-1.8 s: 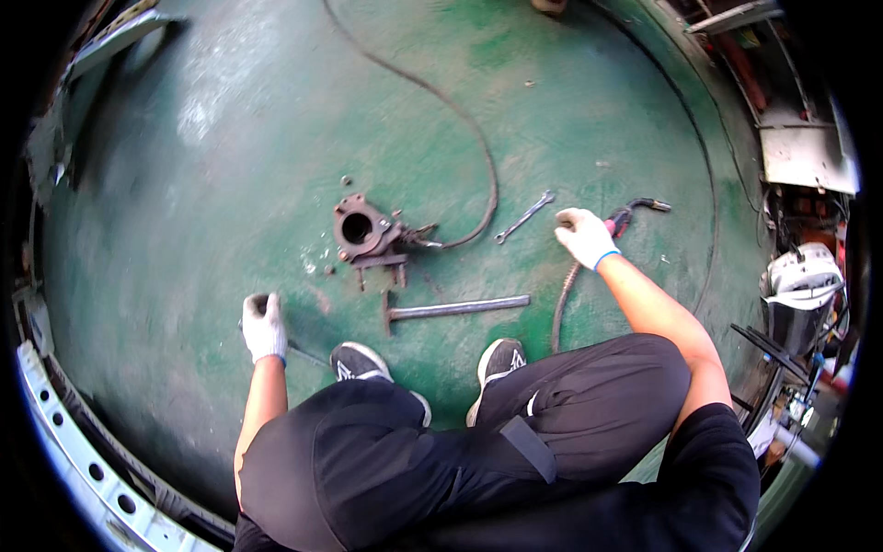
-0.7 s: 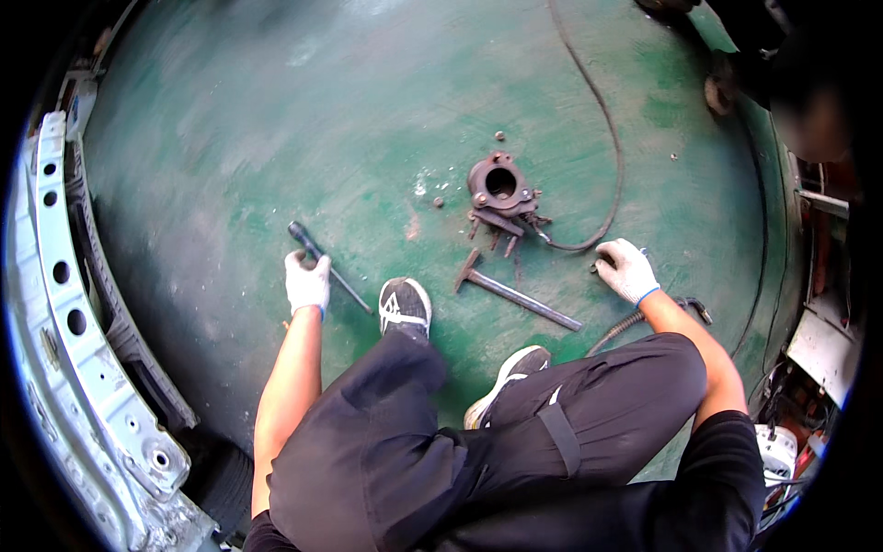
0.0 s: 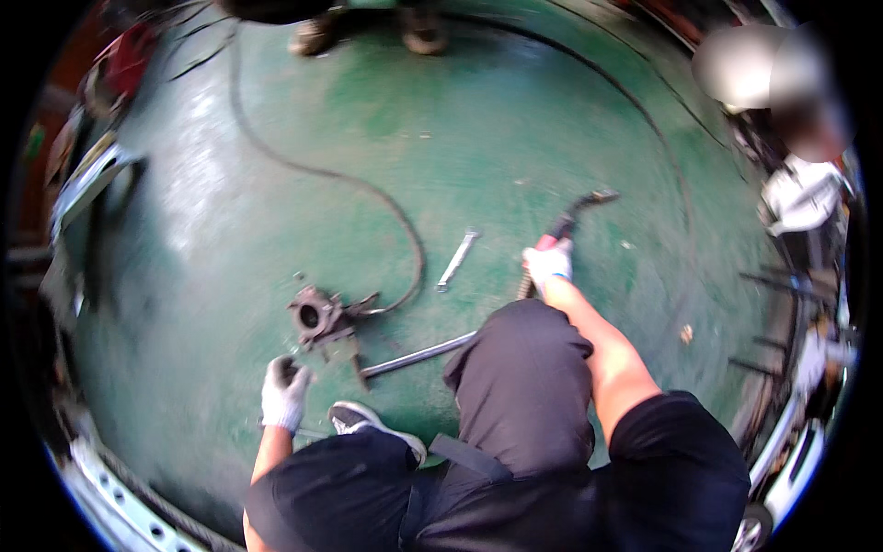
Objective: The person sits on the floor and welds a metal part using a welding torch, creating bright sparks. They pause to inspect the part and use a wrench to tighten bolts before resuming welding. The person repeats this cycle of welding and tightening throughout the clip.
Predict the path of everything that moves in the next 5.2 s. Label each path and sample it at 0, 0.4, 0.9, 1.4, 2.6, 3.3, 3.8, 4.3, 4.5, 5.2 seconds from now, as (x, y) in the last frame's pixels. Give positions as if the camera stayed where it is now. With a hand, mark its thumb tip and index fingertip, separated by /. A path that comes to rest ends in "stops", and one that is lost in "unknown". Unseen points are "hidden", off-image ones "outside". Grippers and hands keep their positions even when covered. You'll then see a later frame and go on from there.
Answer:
welding torch with red handle: (563, 226) (547, 214) (374, 355) (371, 346) (352, 330) (355, 330) (354, 330) (336, 331) (357, 330) (354, 332)
left hand: (310, 370)/(297, 358) (317, 374)/(307, 355) (416, 328)/(405, 309) (411, 311)/(405, 313) (398, 292)/(402, 300) stops
right hand: (536, 253)/(567, 242) (572, 239)/(566, 231) (478, 387)/(475, 370) (455, 386)/(473, 376) (424, 371)/(439, 362) stops

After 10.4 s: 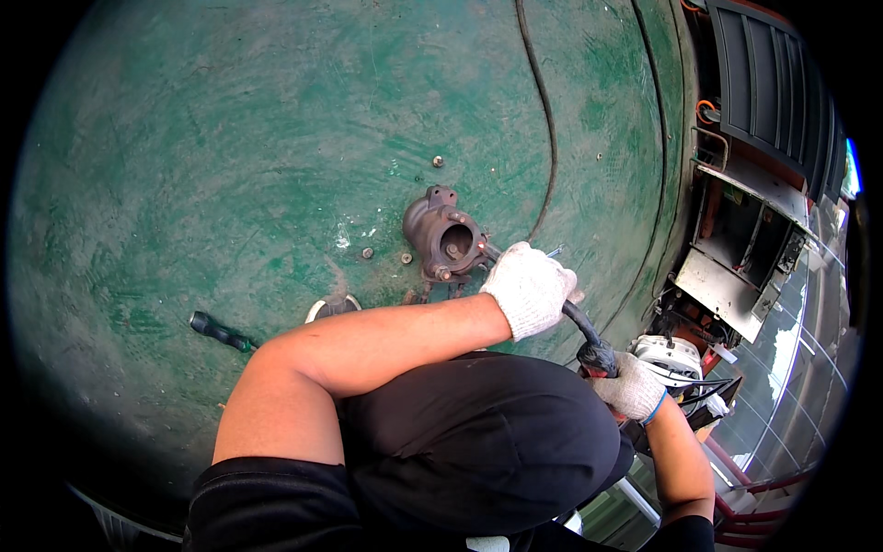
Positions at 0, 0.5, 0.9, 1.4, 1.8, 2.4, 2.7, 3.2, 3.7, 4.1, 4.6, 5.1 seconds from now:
welding torch with red handle: (595, 346) (595, 347) (594, 349) (592, 348) (592, 348) (593, 349) (593, 349) (592, 347) (592, 348) (592, 348) (598, 345) (590, 306)
left hand: (573, 301)/(550, 296) (563, 304)/(550, 296) (574, 305)/(548, 299) (571, 302)/(546, 298) (572, 301)/(546, 297) (574, 303)/(545, 298) (575, 304)/(549, 297) (574, 301)/(546, 297) (572, 301)/(541, 296) (574, 303)/(544, 297) (564, 316)/(569, 282) (436, 284)/(425, 176)
right hand: (584, 387)/(584, 377) (583, 385)/(585, 379) (582, 389)/(579, 378) (581, 388)/(579, 378) (582, 387)/(583, 379) (582, 390)/(577, 376) (582, 389)/(578, 378) (580, 388)/(581, 378) (579, 387)/(583, 380) (580, 388)/(576, 377) (584, 383)/(581, 371) (577, 308)/(572, 312)

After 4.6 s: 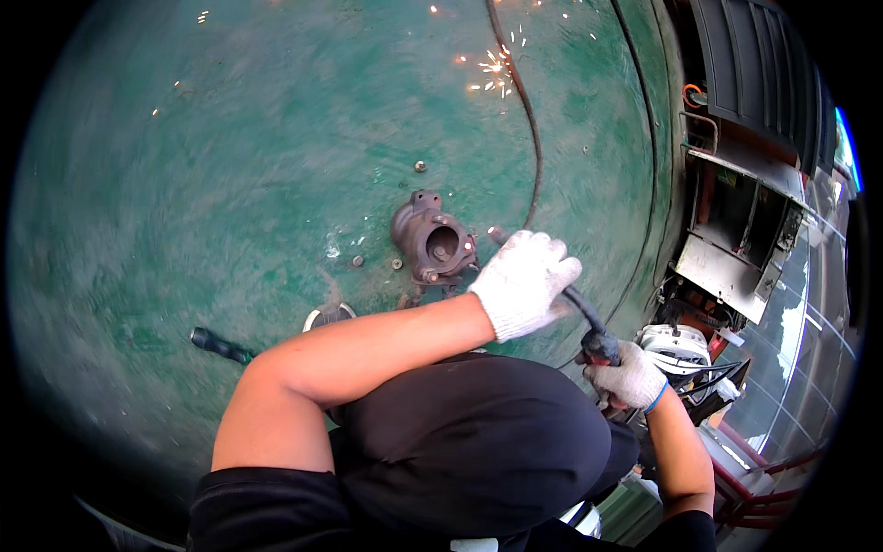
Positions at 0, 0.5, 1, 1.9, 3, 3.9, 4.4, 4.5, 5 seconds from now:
welding torch with red handle: (597, 337) (590, 299) (555, 267) (557, 267) (556, 265) (565, 270) stops
rusty cast metal housing: (433, 241) (435, 246) (509, 301) (618, 392) (453, 287) (418, 218) (409, 218) stops
ground clamp with cable: hidden (458, 266) (458, 266) (458, 266) (458, 266) (351, 317) (409, 330) (434, 287) (445, 227)
left hand: (561, 309)/(563, 275) (431, 286)/(413, 180) (480, 338)/(508, 234) (572, 441)/(622, 319) (446, 323)/(412, 205) (407, 240)/(383, 153) (404, 243)/(366, 158) stops
right hand: (587, 375)/(583, 364) (576, 302)/(572, 307) (551, 283)/(544, 274) (537, 297)/(531, 288) (521, 274)/(537, 275) (383, 339)/(368, 317) (442, 346)/(424, 333) (456, 326)/(445, 306) (445, 243)/(455, 230)

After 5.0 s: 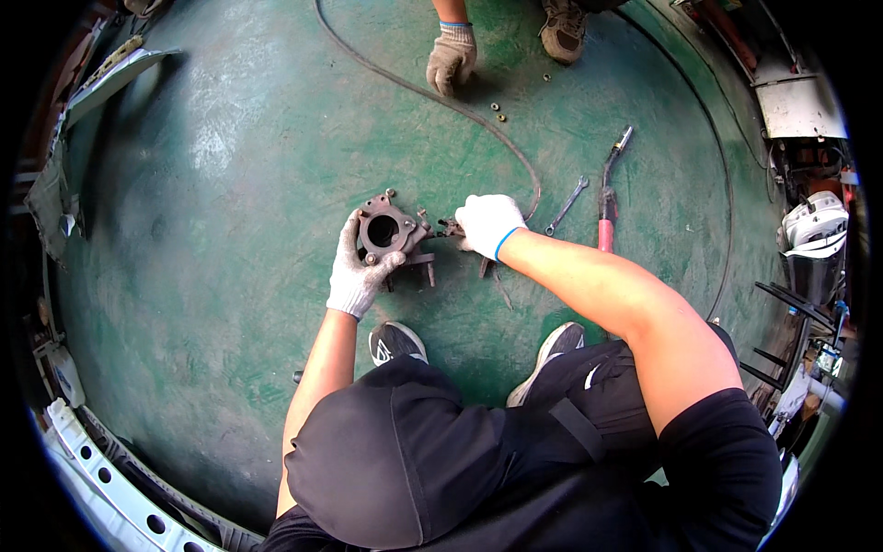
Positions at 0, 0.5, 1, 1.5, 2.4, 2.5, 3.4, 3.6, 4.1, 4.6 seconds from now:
welding torch with red handle: (607, 203) (607, 203) (607, 203) (604, 202) (587, 264) (577, 260) (566, 254) (567, 254) (553, 255) (564, 255)
left hand: (403, 256)/(358, 213) (403, 255)/(357, 214) (405, 257)/(353, 213) (359, 264)/(310, 224) (542, 235)/(522, 232) (535, 226)/(517, 230) (519, 225)/(510, 232) (520, 226)/(511, 231) (502, 230)/(505, 231) (518, 231)/(510, 234)
right hand: (464, 241)/(470, 225) (451, 249)/(459, 233) (455, 256)/(455, 215) (598, 221)/(625, 203) (604, 314)/(610, 301) (594, 310)/(601, 301) (582, 302)/(595, 296) (582, 302)/(597, 295) (574, 304)/(587, 298) (579, 305)/(589, 300)

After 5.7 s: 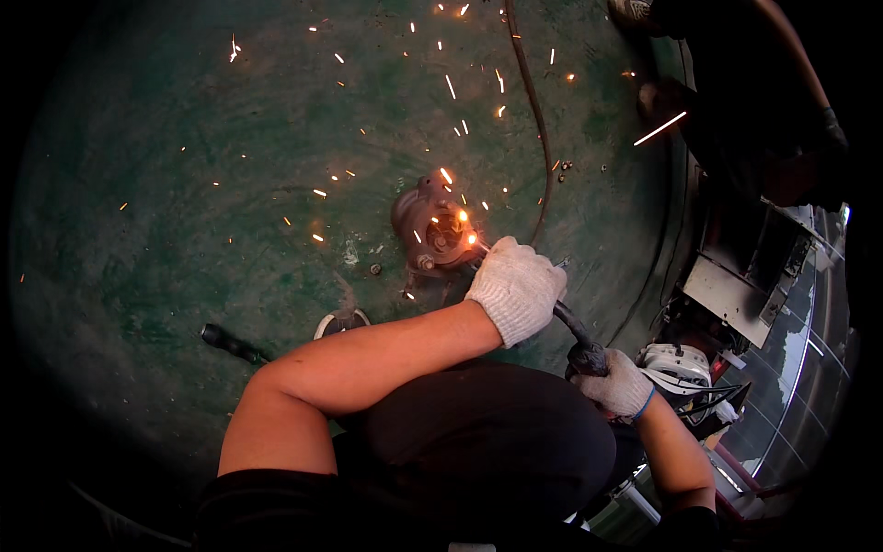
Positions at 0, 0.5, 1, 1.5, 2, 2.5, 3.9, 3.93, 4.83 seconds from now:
welding torch with red handle: (585, 349) (630, 322) (590, 310) (549, 354) (512, 337) (516, 347) (496, 334) stops
left hand: (541, 303)/(537, 299) (559, 345)/(568, 323) (498, 316)/(491, 301) (538, 165)/(544, 149) (506, 107)/(511, 88) (539, 158)/(537, 154) (432, 227)/(437, 219) (432, 227)/(436, 218) (441, 238)/(450, 222)
right hand: (572, 384)/(573, 379) (611, 345)/(604, 341) (575, 315)/(573, 314) (533, 382)/(535, 353) (500, 356)/(508, 338) (504, 371)/(519, 349) (482, 359)/(501, 334) stops

